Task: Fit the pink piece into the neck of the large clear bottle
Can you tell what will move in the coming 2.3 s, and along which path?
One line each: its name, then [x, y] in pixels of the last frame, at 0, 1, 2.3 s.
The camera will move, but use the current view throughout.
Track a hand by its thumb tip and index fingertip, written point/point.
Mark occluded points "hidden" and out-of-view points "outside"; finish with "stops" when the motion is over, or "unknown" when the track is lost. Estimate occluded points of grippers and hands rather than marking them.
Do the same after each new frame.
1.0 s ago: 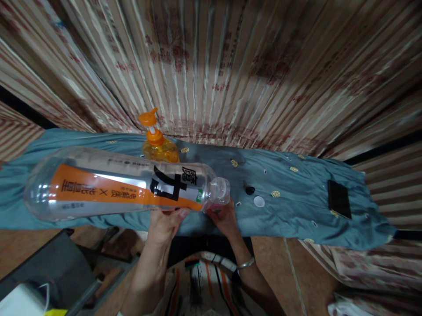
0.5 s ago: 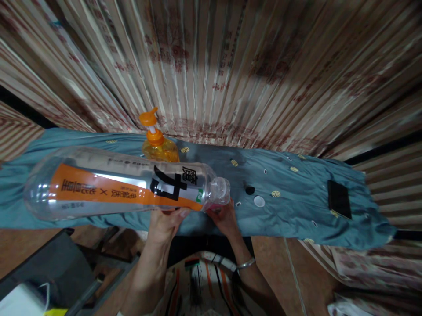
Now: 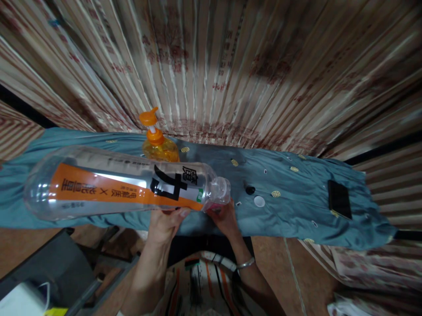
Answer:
left hand: [190, 206]/[182, 187] [191, 207]/[182, 196] [189, 207]/[182, 195]

